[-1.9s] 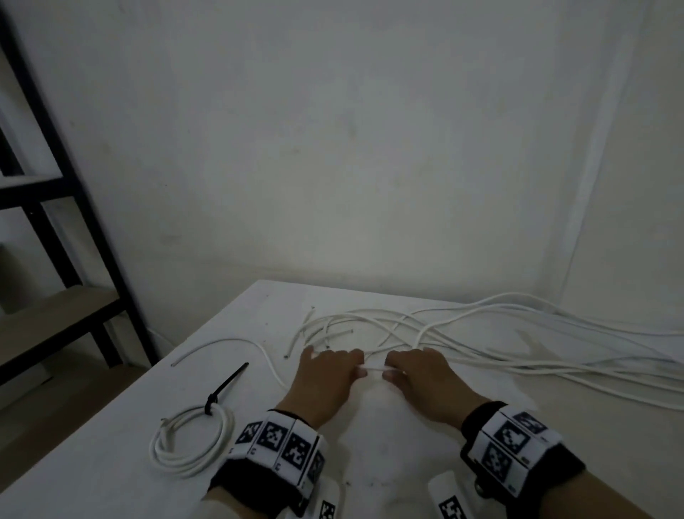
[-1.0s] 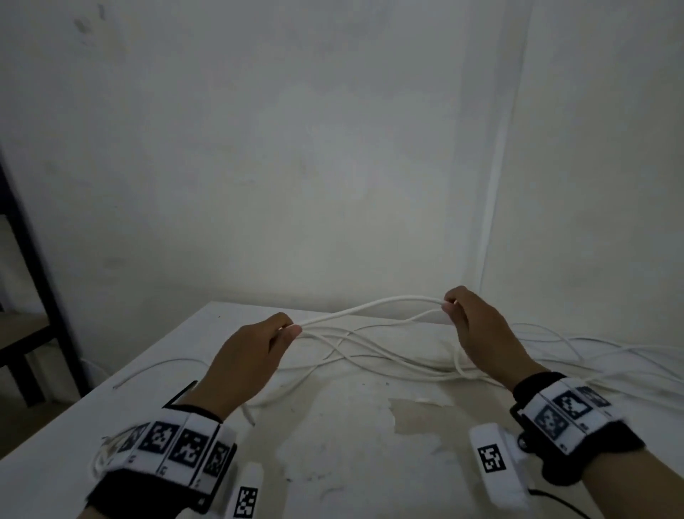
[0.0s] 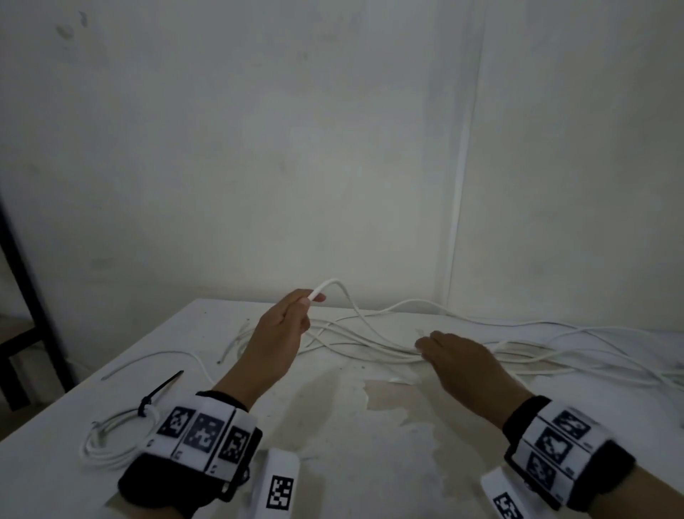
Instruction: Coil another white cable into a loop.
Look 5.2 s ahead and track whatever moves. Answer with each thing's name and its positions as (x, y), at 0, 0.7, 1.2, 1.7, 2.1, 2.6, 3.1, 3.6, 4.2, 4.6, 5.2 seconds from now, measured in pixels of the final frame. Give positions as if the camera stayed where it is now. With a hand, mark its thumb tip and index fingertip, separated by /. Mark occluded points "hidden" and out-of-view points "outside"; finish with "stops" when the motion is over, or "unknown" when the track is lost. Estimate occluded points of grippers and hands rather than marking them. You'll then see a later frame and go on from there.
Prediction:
white cable: (355, 307) (390, 339) (393, 350) (401, 342) (411, 349) (403, 353) (420, 344) (421, 354) (407, 352) (420, 359) (413, 347)
left hand: (301, 293)/(327, 296) (378, 330)/(390, 356) (383, 319)/(401, 346) (380, 317)/(388, 327) (389, 319)/(395, 327) (389, 322)/(393, 329) (373, 327)/(385, 330) (410, 357)/(393, 330) (380, 332)/(376, 334) (392, 333)/(392, 362) (375, 310)/(397, 336)
right hand: (438, 377)/(425, 364) (390, 325)/(388, 334) (409, 312)/(401, 328) (412, 309)/(402, 318) (422, 312)/(421, 331) (419, 315)/(414, 333) (438, 310)/(441, 328) (433, 314)/(439, 333) (422, 318)/(432, 339) (436, 319)/(439, 339) (432, 312)/(436, 330)

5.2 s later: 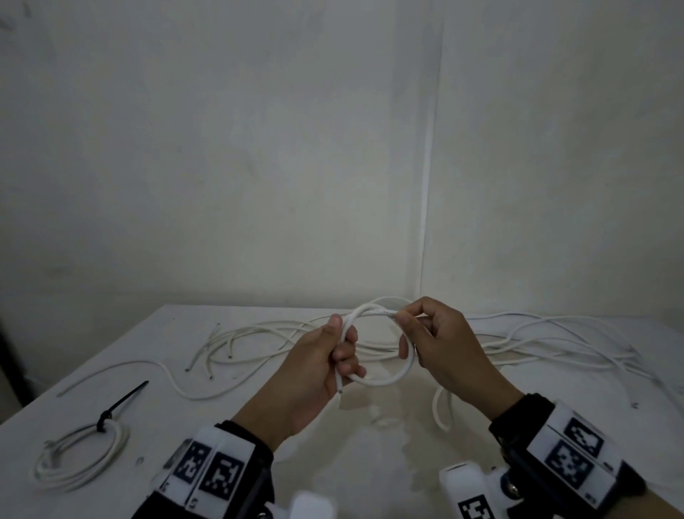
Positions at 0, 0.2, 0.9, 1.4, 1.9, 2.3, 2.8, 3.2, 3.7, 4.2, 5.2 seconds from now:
white cable: (375, 345) (371, 343) (298, 314) (307, 321) (333, 362) (350, 386) (337, 334) (281, 303) (265, 295) (284, 307) (331, 339)
left hand: (337, 310)/(359, 335) (336, 307)/(355, 334) (259, 291)/(277, 312) (278, 295)/(297, 318) (333, 321)/(344, 354) (332, 340)/(345, 379) (304, 299)/(314, 323) (242, 276)/(250, 292) (230, 271)/(242, 288) (256, 285)/(275, 302) (334, 334)/(339, 353)
right hand: (394, 309)/(398, 327) (391, 312)/(394, 329) (408, 347)/(413, 349) (345, 372)/(352, 379) (321, 356)/(339, 348) (378, 297)/(385, 309) (387, 320)/(371, 298) (383, 355)/(367, 338) (365, 359)/(350, 332) (355, 371)/(343, 373) (353, 355)/(348, 359)

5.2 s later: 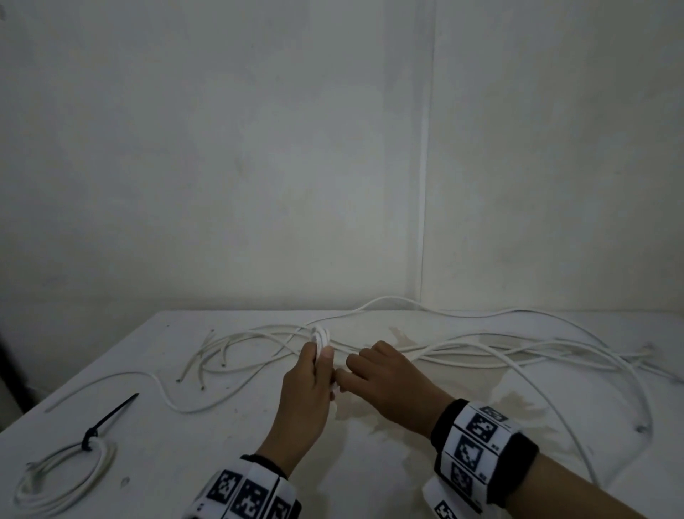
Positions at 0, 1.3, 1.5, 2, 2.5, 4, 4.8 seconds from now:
white cable: (323, 348) (343, 365) (350, 379) (368, 404) (389, 372) (286, 305) (386, 395)
left hand: (325, 343)/(331, 364) (341, 351)/(345, 384) (348, 351)/(352, 385) (382, 362)/(370, 396) (374, 322)/(368, 359) (278, 284)/(287, 309) (383, 331)/(372, 372)
right hand: (346, 365)/(341, 369) (362, 368)/(350, 363) (374, 361)/(358, 361) (389, 362)/(380, 357) (406, 322)/(398, 331) (351, 361)/(356, 368) (377, 321)/(382, 339)

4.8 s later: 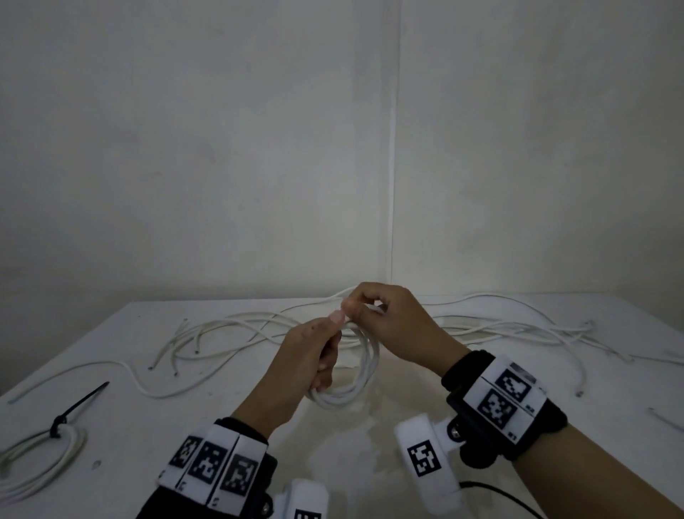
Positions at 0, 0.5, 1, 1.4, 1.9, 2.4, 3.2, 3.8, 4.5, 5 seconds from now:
white cable: (347, 366) (322, 317) (334, 329) (350, 321) (352, 320) (218, 281) (319, 339) (358, 361) (349, 350) (352, 349)
left hand: (345, 308)/(335, 346) (285, 276)/(296, 308) (308, 297)/(310, 327) (316, 278)/(323, 321) (314, 272)/(327, 315) (170, 257)/(183, 284) (305, 301)/(335, 335) (328, 303)/(350, 349) (321, 302)/(325, 342) (322, 302)/(325, 344)
right hand: (340, 300)/(345, 317) (350, 290)/(335, 311) (374, 272)/(350, 316) (380, 264)/(361, 306) (379, 257)/(362, 300) (389, 317)/(384, 327) (322, 345)/(311, 349) (361, 308)/(358, 313) (384, 312)/(386, 322) (362, 320)/(359, 324)

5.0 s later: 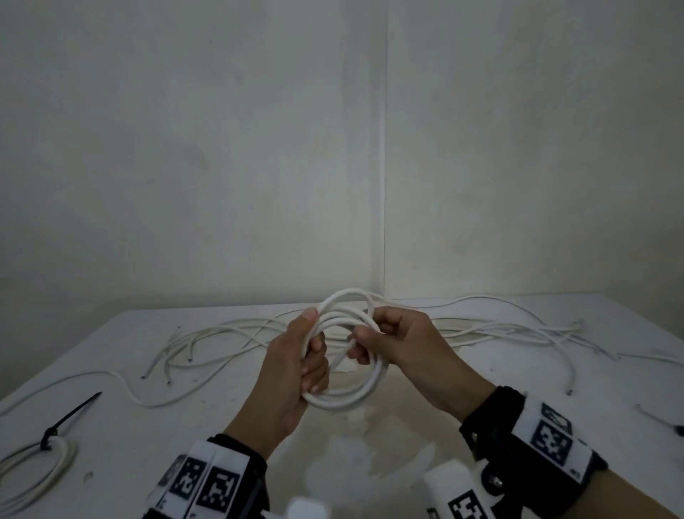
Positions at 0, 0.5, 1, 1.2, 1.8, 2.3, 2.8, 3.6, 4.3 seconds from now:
white cable: (344, 353) (349, 362) (345, 354) (329, 351) (344, 347) (350, 370) (363, 380) (364, 385) (389, 398)
left hand: (313, 307)/(316, 348) (322, 307)/(327, 349) (318, 314)/(319, 350) (300, 305)/(304, 338) (297, 308)/(318, 345) (322, 305)/(332, 362) (337, 319)/(361, 378) (339, 302)/(354, 372) (367, 328)/(373, 372)
right hand: (353, 324)/(350, 328) (353, 324)/(348, 339) (354, 358)/(355, 326) (362, 382)/(347, 328) (358, 317)/(352, 315) (346, 315)/(347, 329) (367, 303)/(370, 338) (358, 323)/(357, 336) (381, 334)/(373, 312)

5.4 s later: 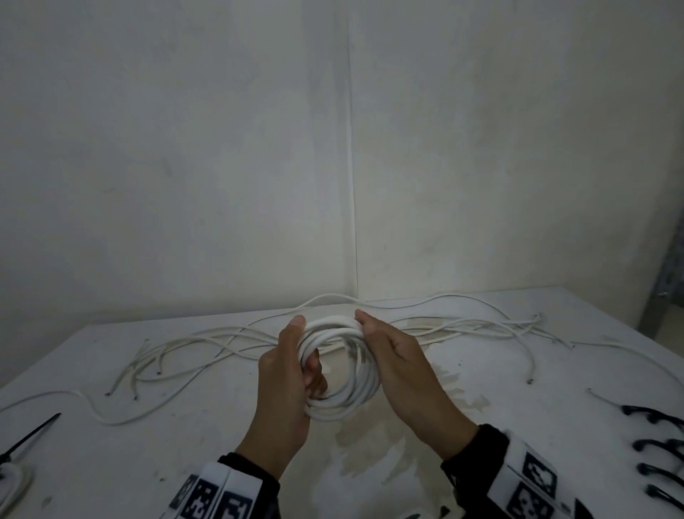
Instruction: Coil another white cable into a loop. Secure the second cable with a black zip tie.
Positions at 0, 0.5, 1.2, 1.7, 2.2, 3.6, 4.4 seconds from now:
white cable: (338, 367) (346, 378) (374, 380) (378, 377) (379, 378) (430, 384) (493, 394)
black zip tie: (669, 449) (669, 449) (669, 449) (669, 449) (669, 449) (669, 449) outside
left hand: (299, 318)/(310, 370) (319, 328)/(347, 367) (372, 334)/(370, 320) (368, 331)/(373, 344) (370, 333)/(380, 337) (420, 334)/(412, 346) (481, 344)/(475, 352)
right hand: (364, 324)/(349, 303) (353, 326)/(337, 325) (380, 319)/(365, 335) (365, 369)/(366, 319) (382, 348)/(370, 319) (469, 367)/(463, 329) (655, 437)/outside

